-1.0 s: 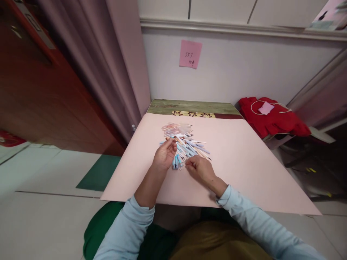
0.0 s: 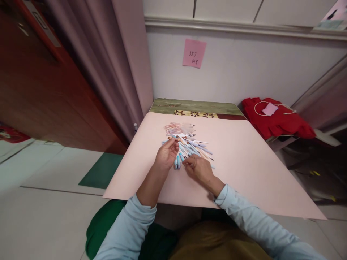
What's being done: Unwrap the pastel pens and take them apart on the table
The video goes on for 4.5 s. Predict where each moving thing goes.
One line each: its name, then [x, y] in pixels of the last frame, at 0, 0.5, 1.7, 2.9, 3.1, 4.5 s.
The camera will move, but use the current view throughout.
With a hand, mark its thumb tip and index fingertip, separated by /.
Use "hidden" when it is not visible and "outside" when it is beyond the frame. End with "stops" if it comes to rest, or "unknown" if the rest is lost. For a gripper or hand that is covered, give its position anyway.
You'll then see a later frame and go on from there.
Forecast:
small orange pen front section: [177, 139] [177, 140] [180, 142] [185, 147] stops
left hand: [174, 139]/[173, 140] [175, 139]/[174, 140] [178, 141]/[179, 141] [187, 147]/[187, 146] [188, 147]/[188, 147] [185, 148]/[188, 145]
right hand: [187, 165]/[183, 164] [187, 164]/[185, 163] [189, 156]/[189, 156] [190, 150]/[192, 150] [188, 151]/[191, 150] [192, 166]/[190, 166]

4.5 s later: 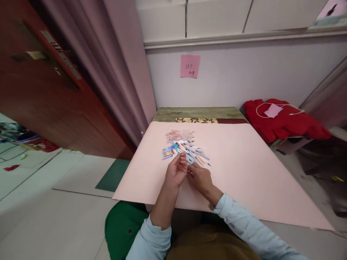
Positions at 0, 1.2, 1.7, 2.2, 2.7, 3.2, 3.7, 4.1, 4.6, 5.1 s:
small orange pen front section: [182, 154] [169, 156] [176, 157] [175, 158] [176, 157] [179, 159] [183, 160] [186, 162] [188, 163] [187, 160]
left hand: [181, 155]/[184, 152] [167, 157]/[168, 155] [175, 158]/[174, 156] [173, 159]/[173, 158] [175, 159]/[175, 157] [178, 159]/[178, 158] [182, 159]/[183, 158] [185, 161]/[186, 161] [188, 162]/[188, 162] [186, 161]/[188, 159]
right hand: [189, 171]/[188, 171] [194, 165]/[194, 166] [196, 164]/[196, 166] [191, 168]/[191, 169] [191, 168]/[192, 170] [190, 168]/[193, 170] [189, 160]/[188, 160] [190, 163]/[190, 163] [189, 163]/[191, 162] [198, 159]/[197, 162]

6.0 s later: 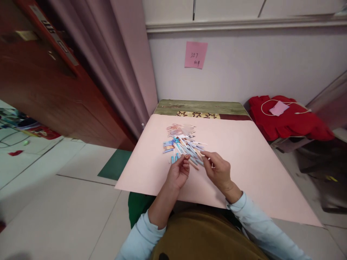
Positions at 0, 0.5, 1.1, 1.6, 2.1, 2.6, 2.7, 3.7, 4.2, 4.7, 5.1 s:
small orange pen front section: [186, 156] [178, 154] [183, 159] [181, 162] [181, 157] stops
left hand: [184, 156]/[185, 155] [175, 155]/[176, 153] [181, 162]/[182, 160] [180, 163]/[181, 160] [181, 159]/[182, 157] [180, 159]/[181, 157] stops
right hand: [204, 159]/[200, 154] [211, 167]/[211, 169] [218, 162]/[217, 163] [211, 161]/[211, 159] [212, 161]/[211, 161] [212, 160]/[211, 162] [213, 160]/[211, 161] [213, 159]/[212, 161] [205, 165]/[206, 164] [211, 159]/[210, 159] [214, 160]/[214, 161]

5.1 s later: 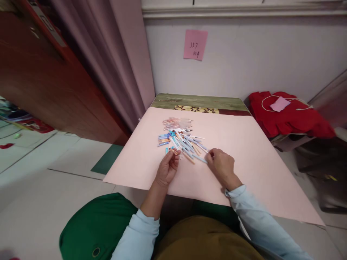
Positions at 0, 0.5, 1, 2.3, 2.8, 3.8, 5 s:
small orange pen front section: [175, 151] [175, 151] [176, 151] [177, 152] [177, 152] [181, 154] [180, 153]
peach pen barrel with refill: [204, 148] [220, 153] [220, 151] [201, 159] [197, 168] [192, 162] [199, 156]
left hand: [172, 152]/[175, 150] [174, 152]/[176, 150] [175, 152]/[177, 150] [174, 152]/[176, 150] [174, 151]/[175, 150] [180, 155]/[183, 155] [177, 152]/[179, 154]
right hand: [210, 154]/[211, 155] [226, 155]/[223, 154] [215, 155]/[214, 158] [202, 162]/[201, 165] [201, 171]/[201, 176] [188, 160]/[190, 165] [200, 155]/[202, 156]

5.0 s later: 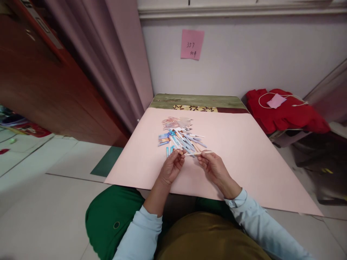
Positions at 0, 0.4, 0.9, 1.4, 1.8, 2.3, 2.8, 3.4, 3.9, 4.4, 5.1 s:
small orange pen front section: [181, 152] [180, 152] [179, 152] [179, 150] [182, 136] [185, 118] stops
peach pen barrel with refill: [200, 154] [199, 155] [198, 156] [195, 155] [197, 143] [197, 126] [195, 127] [195, 127] stops
left hand: [178, 151]/[180, 152] [178, 151]/[180, 152] [180, 151]/[181, 151] [182, 152]/[182, 152] [187, 136]/[187, 137] [189, 120]/[188, 122] [189, 120]/[189, 123] [192, 120]/[194, 124] stops
right hand: [201, 153]/[202, 153] [200, 154]/[201, 155] [197, 157]/[201, 156] [195, 158]/[197, 156] [199, 145]/[200, 144] [199, 129]/[200, 127] [197, 129]/[197, 128] [200, 128]/[198, 133] [197, 131]/[199, 131] stops

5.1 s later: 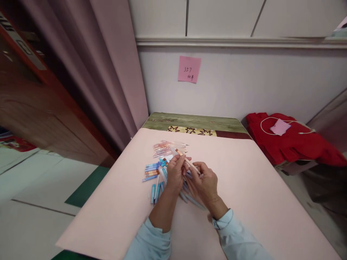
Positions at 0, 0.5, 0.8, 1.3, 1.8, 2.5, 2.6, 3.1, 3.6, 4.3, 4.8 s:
small orange pen front section: [180, 153] [181, 153] [183, 153] [181, 152] [183, 152] [180, 155] [180, 155] [177, 153] [183, 152] [179, 156] [189, 157]
peach pen barrel with refill: [191, 165] [193, 165] [191, 164] [190, 165] [191, 164] [192, 167] [191, 167] [190, 165] [194, 162] [193, 163] [203, 161]
left hand: [186, 155]/[187, 158] [188, 157]/[190, 159] [188, 157]/[191, 160] [188, 158]/[188, 162] [187, 157]/[189, 157] [185, 156]/[186, 157] [187, 157]/[189, 159] [184, 156]/[185, 160] [183, 157]/[182, 157] [187, 157]/[186, 159] [168, 155]/[166, 152]
right hand: [193, 167]/[194, 168] [194, 167]/[194, 167] [195, 168]/[193, 171] [191, 168]/[193, 170] [194, 168]/[195, 168] [193, 168]/[195, 169] [194, 168]/[194, 169] [191, 169]/[193, 166] [198, 166]/[199, 166] [197, 166]/[197, 161] [205, 160]/[203, 159]

